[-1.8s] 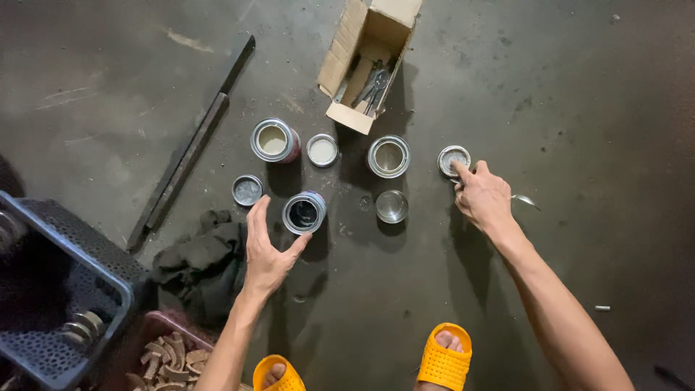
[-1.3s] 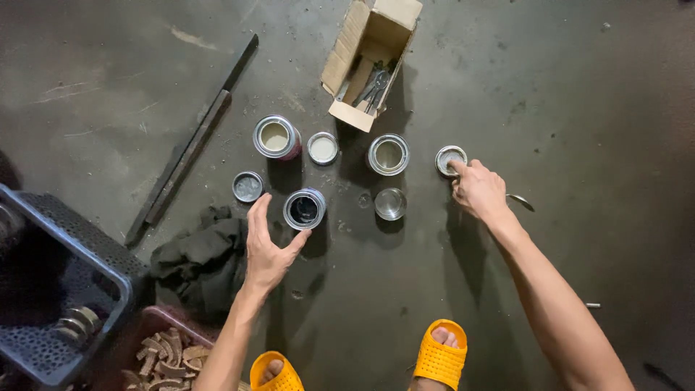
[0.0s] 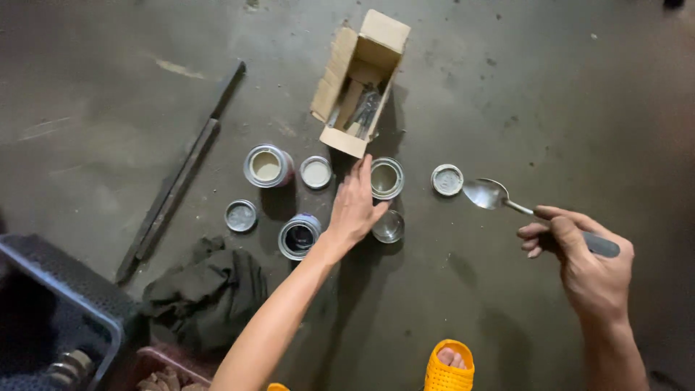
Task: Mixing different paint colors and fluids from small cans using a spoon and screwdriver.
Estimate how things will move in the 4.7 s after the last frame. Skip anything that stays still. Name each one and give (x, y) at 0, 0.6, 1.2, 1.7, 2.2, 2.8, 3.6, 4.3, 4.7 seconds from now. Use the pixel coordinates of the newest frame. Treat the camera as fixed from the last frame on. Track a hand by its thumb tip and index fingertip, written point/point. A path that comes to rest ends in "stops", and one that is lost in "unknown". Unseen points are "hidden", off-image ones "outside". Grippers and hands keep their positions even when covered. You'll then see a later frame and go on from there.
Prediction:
metal spoon: (532, 213) (511, 271) (467, 355) (490, 365) (351, 347) (332, 324) (310, 331) stops
pink can, nearly empty: (384, 178) (339, 223) (308, 258) (313, 264) (342, 297) (333, 293) (292, 282) stops
left hand: (386, 205)/(367, 157) (351, 257)/(315, 209) (327, 283)/(293, 233) (342, 305)/(283, 235) (357, 321)/(326, 277) (347, 313)/(310, 275) (323, 316)/(256, 265) (314, 284)/(254, 275) (311, 288)/(262, 267)
right hand: (559, 215)/(540, 209) (545, 287)/(523, 267) (504, 377)/(498, 358) (530, 377)/(516, 373) outside/(347, 362) (368, 373)/(331, 343) (326, 352)/(312, 346) (341, 353)/(317, 349) (327, 350)/(315, 341)

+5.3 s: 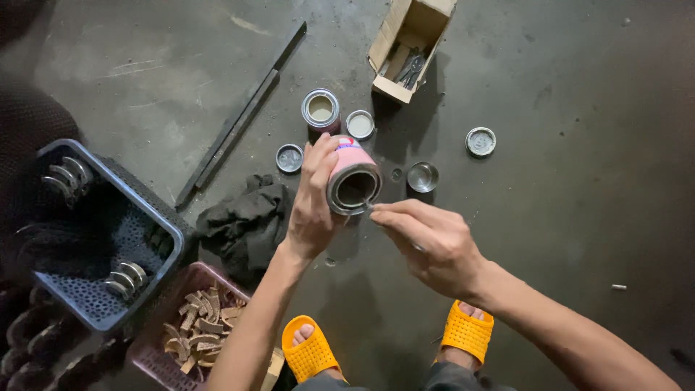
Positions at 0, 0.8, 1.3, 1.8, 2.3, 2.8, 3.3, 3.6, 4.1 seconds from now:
metal spoon: (374, 209) (383, 209) (378, 212) (378, 207) (378, 203) (394, 192) (492, 185) (530, 182) (525, 192)
pink can, nearly empty: (352, 180) (350, 186) (356, 185) (353, 183) (345, 187) (352, 176) (352, 170) (376, 160) (410, 136)
left hand: (366, 195)/(336, 154) (373, 203)/(335, 174) (378, 208)/(331, 161) (361, 211)/(334, 167) (359, 201)/(333, 178) (365, 188)/(332, 165) (377, 193)/(332, 143) (398, 188)/(359, 136) (392, 170)/(382, 121)
right hand: (386, 228)/(379, 216) (375, 211)/(370, 200) (375, 220)/(363, 207) (397, 223)/(375, 210) (380, 214)/(362, 199) (407, 187)/(390, 182) (545, 190)/(523, 185) (579, 190)/(563, 182) (565, 199)/(548, 192)

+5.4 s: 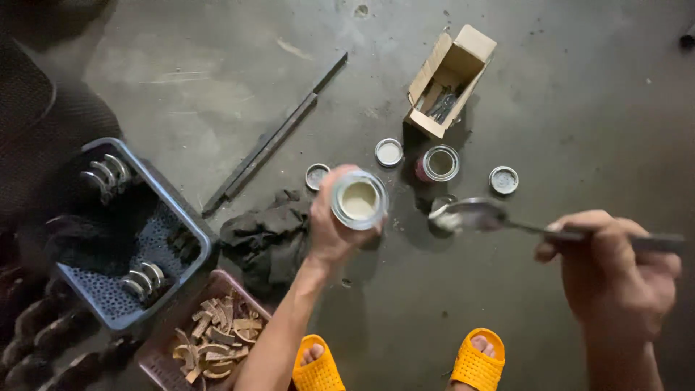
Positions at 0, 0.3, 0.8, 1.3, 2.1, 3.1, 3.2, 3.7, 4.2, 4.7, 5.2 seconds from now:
metal spoon: (543, 229) (467, 271) (436, 260) (430, 233) (434, 236) (506, 224) (508, 224) (525, 219) (472, 216) (458, 240) (458, 240)
pink can of cream paste: (358, 200) (388, 236) (402, 253) (398, 250) (385, 244) (405, 228) (407, 228) (408, 235) (388, 260) (385, 259) (317, 182)
left hand: (383, 214)/(344, 171) (399, 250)/(383, 207) (408, 263)/(400, 221) (405, 261)/(396, 222) (405, 251)/(367, 219) (423, 242)/(391, 204) (425, 243)/(394, 204) (424, 254)/(397, 211) (404, 279)/(379, 238) (404, 277)/(380, 236) (348, 199)/(303, 159)
right hand: (618, 235)/(584, 240) (475, 285)/(471, 273) (446, 279)/(439, 269) (442, 213)/(433, 228) (471, 224)/(450, 229) (561, 210)/(533, 216) (561, 211)/(533, 217) (579, 210)/(553, 216) (484, 220)/(479, 217) (470, 257)/(460, 233) (518, 177)/(518, 159)

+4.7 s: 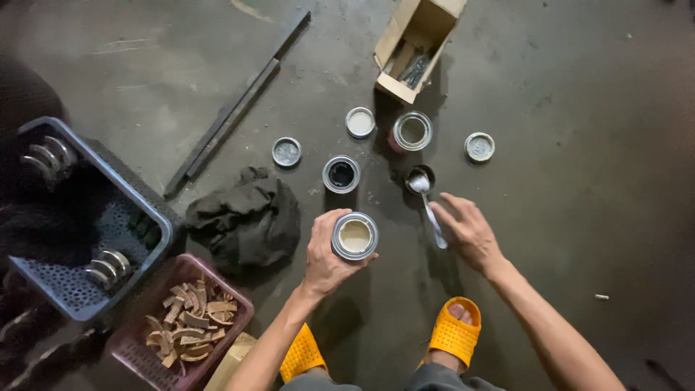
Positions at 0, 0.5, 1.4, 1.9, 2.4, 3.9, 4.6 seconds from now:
pink can of cream paste: (354, 236) (275, 158) (312, 100) stops
thin flat metal blade: hidden hidden hidden (407, 72) (286, 208) hidden (278, 201)
left hand: (375, 254)/(347, 212) (311, 175)/(257, 133) (316, 121)/(283, 78) (242, 197)/(235, 192) (216, 237)/(188, 234) (261, 210)/(267, 207) (257, 224)/(260, 210)
right hand: (444, 229)/(433, 205) (489, 144)/(490, 124) (410, 82)/(398, 68) (422, 29)/(426, 25) (302, 226)/(303, 218) (262, 234)/(275, 236) (298, 209)/(299, 218)

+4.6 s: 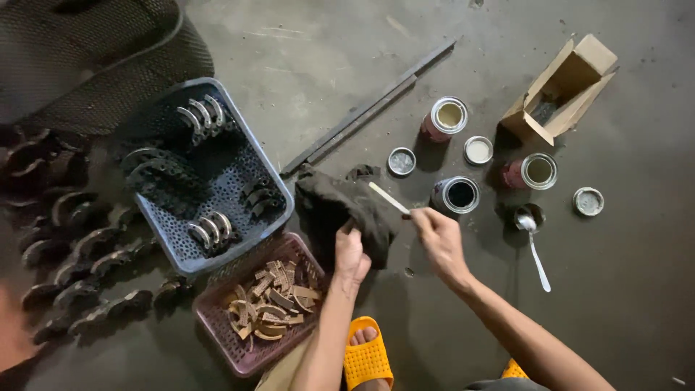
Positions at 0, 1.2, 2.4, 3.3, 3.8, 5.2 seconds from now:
metal spoon: (535, 253) (535, 253) (521, 238) (527, 226) (523, 219) (534, 222)
thin flat metal blade: (394, 202) (582, 253) hidden (532, 248) (527, 232) (517, 226)
small metal mixing cup: (528, 218) (528, 218) (505, 219) (514, 218) stops
left hand: (360, 219)/(367, 207) (515, 269)/(545, 260) (502, 254)/(526, 243) (515, 233)/(531, 224) (524, 223)/(533, 213) (528, 225)/(540, 218)
right hand: (414, 214)/(409, 223) (566, 255)/(560, 245) (497, 235)/(508, 210) (539, 265)/(535, 253) (530, 246)/(527, 231) (519, 248)/(517, 227)

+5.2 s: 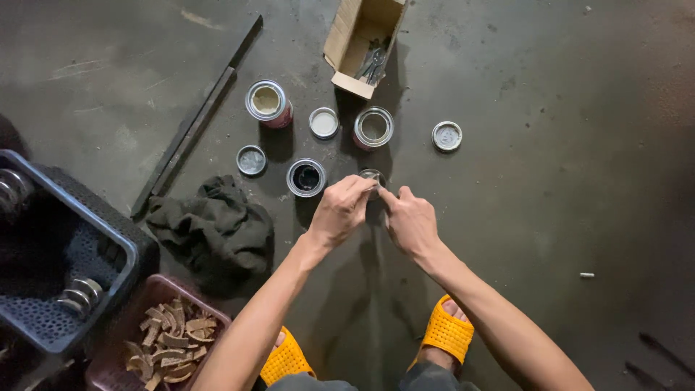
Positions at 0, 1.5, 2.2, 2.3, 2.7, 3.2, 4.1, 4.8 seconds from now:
metal spoon: (369, 187) (364, 189) (357, 188) (357, 187) (356, 190) (354, 184) (364, 180) (359, 180)
left hand: (366, 191)/(372, 182) (364, 194)/(368, 186) (355, 195)/(356, 186) (355, 192)/(354, 184) (353, 197)/(353, 189) (354, 189)/(353, 182) (366, 186)/(368, 178) (361, 180)/(362, 174)
right hand: (388, 210)/(380, 189) (385, 213)/(380, 193) (386, 211)/(381, 198) (392, 211)/(386, 198) (389, 212)/(384, 200) (394, 209)/(390, 197) (393, 214)/(384, 196) (394, 216)/(386, 205)

